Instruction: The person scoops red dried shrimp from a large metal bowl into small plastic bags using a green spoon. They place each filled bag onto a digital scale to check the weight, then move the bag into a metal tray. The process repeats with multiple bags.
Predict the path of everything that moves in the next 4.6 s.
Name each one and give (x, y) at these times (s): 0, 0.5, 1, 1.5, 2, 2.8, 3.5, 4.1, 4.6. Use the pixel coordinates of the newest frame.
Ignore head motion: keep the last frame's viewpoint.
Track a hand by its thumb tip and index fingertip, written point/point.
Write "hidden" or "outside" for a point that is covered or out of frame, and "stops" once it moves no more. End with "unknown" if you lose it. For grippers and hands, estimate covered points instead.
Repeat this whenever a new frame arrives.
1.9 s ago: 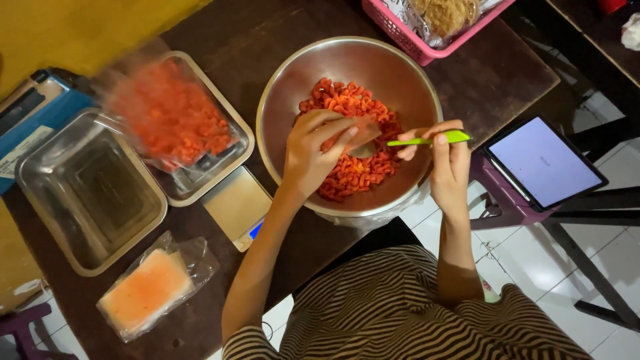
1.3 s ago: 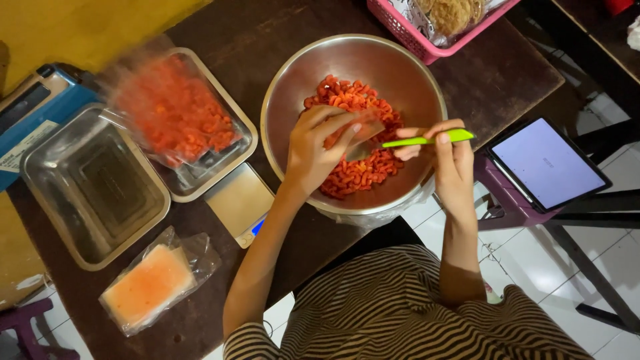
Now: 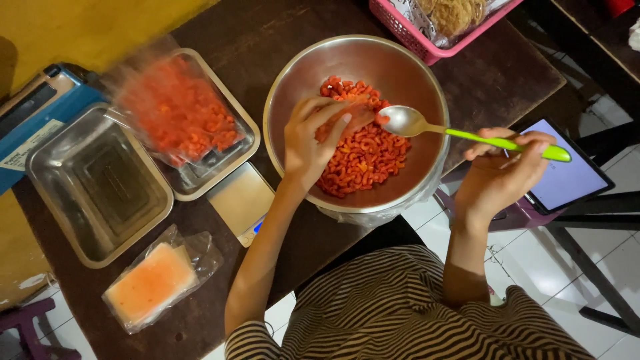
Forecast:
metal spoon with green handle: (462, 135) (439, 138) (458, 143) (422, 150) (406, 157) (477, 148) (436, 148) (471, 149) (397, 163)
small clear plastic bag: (352, 118) (356, 127) (356, 124) (353, 120) (356, 130) (354, 126) (358, 135) (352, 124) (329, 113)
left hand: (346, 115)/(347, 104) (355, 123)/(357, 109) (355, 125)/(357, 109) (350, 118)/(352, 107) (356, 123)/(358, 111) (352, 127)/(356, 111) (360, 133)/(363, 118) (350, 121)/(356, 111) (323, 99)/(322, 95)
right hand: (539, 142)/(518, 142) (498, 169)/(485, 163) (534, 150)/(509, 149) (477, 148)/(454, 145) (458, 146)/(434, 146) (566, 153)/(535, 146) (497, 173)/(485, 163) (551, 192)/(531, 176) (437, 155)/(418, 157)

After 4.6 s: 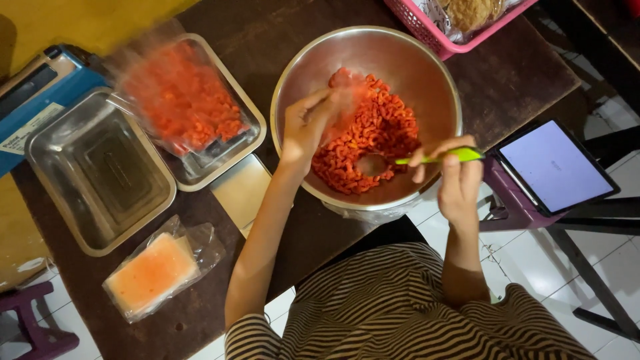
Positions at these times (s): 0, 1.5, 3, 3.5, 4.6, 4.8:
metal spoon with green handle: (410, 161) (465, 151) (415, 154) (490, 150) (455, 95) (421, 98)
small clear plastic bag: (340, 106) (372, 134) (367, 130) (368, 131) (343, 106) (335, 101)
left hand: (335, 92)/(333, 88) (371, 132)/(377, 121) (367, 120)/(373, 113) (365, 125)/(370, 115) (335, 102)/(340, 93) (325, 96)/(327, 90)
right hand: (452, 155)/(431, 155) (540, 191)/(520, 181) (474, 137)/(453, 138) (581, 171)/(556, 161) (499, 76)/(476, 89) (441, 61)/(438, 98)

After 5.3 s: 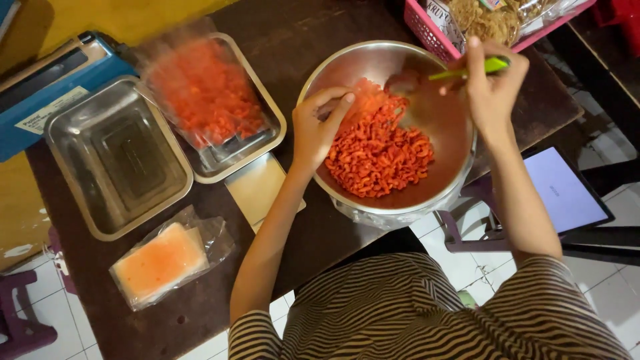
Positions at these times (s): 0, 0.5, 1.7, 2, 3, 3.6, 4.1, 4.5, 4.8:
metal spoon with green handle: (442, 75) (397, 106) (403, 163) (463, 95) (396, 208) (439, 63) (383, 101) (431, 139) (407, 188)
right hand: (474, 40)/(454, 72) (419, 65)/(409, 97) (405, 174)/(415, 175) (493, 64)/(477, 106) (390, 225)/(408, 232) (476, 30)/(454, 61) (396, 76)/(391, 103) (463, 146)/(452, 152) (405, 212)/(428, 208)

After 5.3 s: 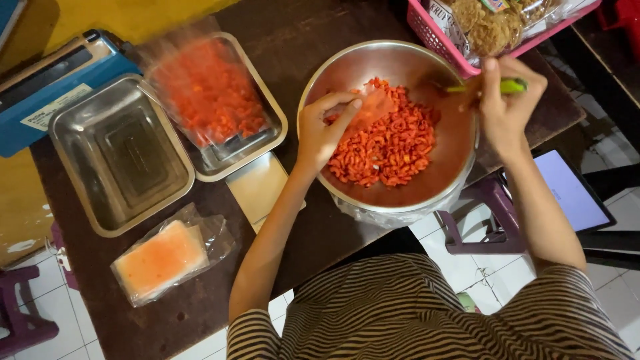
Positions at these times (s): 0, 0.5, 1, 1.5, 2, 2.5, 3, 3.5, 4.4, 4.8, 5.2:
metal spoon with green handle: (460, 89) (415, 101) (429, 166) (436, 145) (466, 147) (465, 152) (458, 155) (455, 156) (444, 156) (439, 149) (434, 151)
small clear plastic bag: (365, 110) (366, 109) (366, 110) (367, 112) (362, 108) (369, 115) (368, 108) (371, 109) (369, 118) stops
left hand: (359, 103)/(364, 99) (360, 105)/(364, 98) (365, 103)/(365, 99) (363, 108)/(369, 101) (352, 97)/(373, 90) (385, 148)/(393, 94) (381, 128)/(396, 102) (373, 119)/(386, 93) (347, 103)/(398, 104) (366, 109)/(394, 107) (362, 103)/(386, 102)
right hand: (493, 60)/(473, 92) (434, 60)/(425, 98) (445, 156)/(444, 192) (447, 129)/(441, 160) (537, 137)/(487, 152) (538, 142)/(487, 156) (528, 140)/(479, 159) (524, 141)/(476, 159) (495, 136)/(458, 158) (482, 124)/(454, 144) (450, 120)/(439, 148)

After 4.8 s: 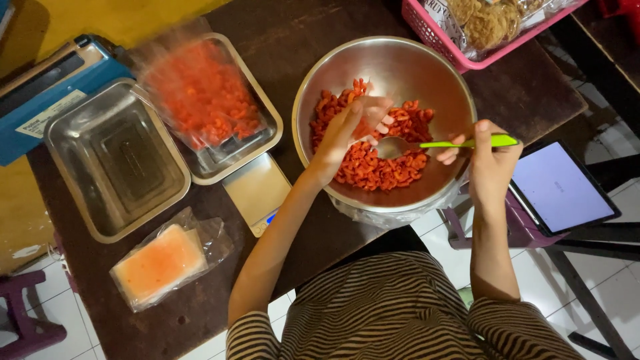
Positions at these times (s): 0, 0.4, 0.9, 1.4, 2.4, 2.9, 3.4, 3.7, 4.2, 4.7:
metal spoon with green handle: (436, 145) (431, 147) (513, 140) (499, 127) (438, 153) (434, 157) (516, 139) (465, 143) (452, 164) (432, 162)
small clear plastic bag: (370, 119) (368, 117) (371, 118) (378, 119) (379, 119) (378, 120) (383, 119) (383, 126) (381, 118) (381, 119)
left hand: (360, 107)/(389, 103) (356, 100)/(381, 98) (364, 109)/(384, 106) (371, 116)/(387, 113) (371, 112)/(385, 111) (373, 112)/(383, 112) (376, 120)/(387, 116) (378, 121)/(393, 116) (370, 113)/(383, 112) (374, 111)/(380, 113)
right hand: (480, 118)/(452, 139) (447, 115)/(436, 144) (633, 140)/(568, 144) (586, 168)/(534, 155) (474, 121)/(458, 156) (465, 127)/(452, 156) (628, 151)/(569, 149) (526, 196)/(494, 168) (520, 161)/(475, 162) (497, 136)/(466, 149)

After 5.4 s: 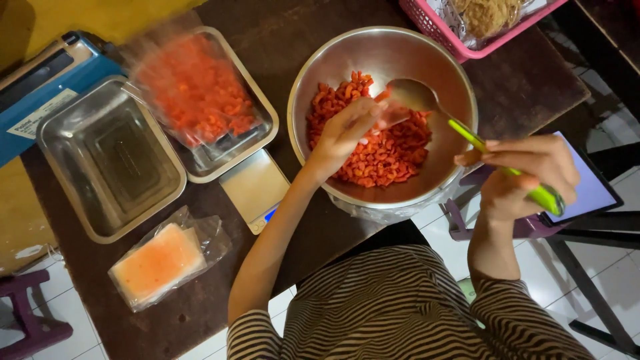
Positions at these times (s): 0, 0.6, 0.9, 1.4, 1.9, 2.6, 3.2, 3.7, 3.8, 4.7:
metal spoon with green handle: (466, 134) (416, 165) (419, 161) (418, 159) (418, 163) (480, 131) (450, 164) (414, 159) (418, 158) (440, 163)
left hand: (376, 115)/(386, 124) (373, 103)/(379, 105) (371, 103)/(381, 103) (372, 103)/(382, 104) (371, 103)/(381, 103) (375, 115)/(391, 105) (368, 107)/(381, 104) stops
right hand: (529, 187)/(491, 161) (454, 164)/(436, 171) (456, 131)/(432, 159) (447, 129)/(424, 162) (463, 127)/(436, 157) (556, 167)/(515, 148) (505, 155)/(472, 163) (446, 133)/(428, 160) (455, 124)/(434, 154) (488, 142)/(457, 160)

